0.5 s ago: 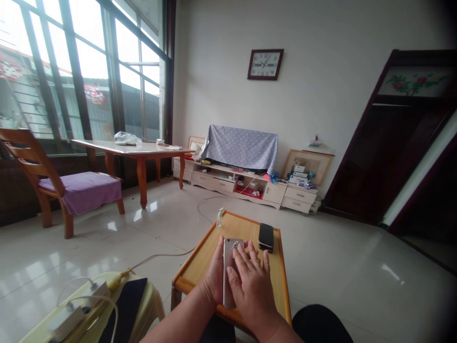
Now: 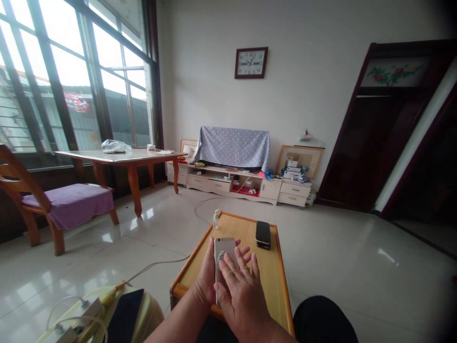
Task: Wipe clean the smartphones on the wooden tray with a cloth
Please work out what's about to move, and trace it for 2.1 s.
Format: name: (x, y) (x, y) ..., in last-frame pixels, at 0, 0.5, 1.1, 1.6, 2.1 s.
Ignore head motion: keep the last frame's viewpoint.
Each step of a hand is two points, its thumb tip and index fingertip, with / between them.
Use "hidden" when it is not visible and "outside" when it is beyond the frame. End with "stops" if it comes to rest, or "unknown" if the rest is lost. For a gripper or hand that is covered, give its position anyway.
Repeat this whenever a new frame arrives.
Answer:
silver smartphone: (224, 271) (223, 266) (227, 263) (223, 261) (226, 255)
left hand: (217, 240)/(242, 243) (215, 238)/(241, 239) (222, 238)/(239, 237) (218, 236)/(240, 232) (231, 237)/(241, 237)
right hand: (221, 280)/(220, 258) (217, 277)/(216, 254) (231, 293)/(229, 265) (219, 291)/(221, 266) (218, 284)/(219, 263)

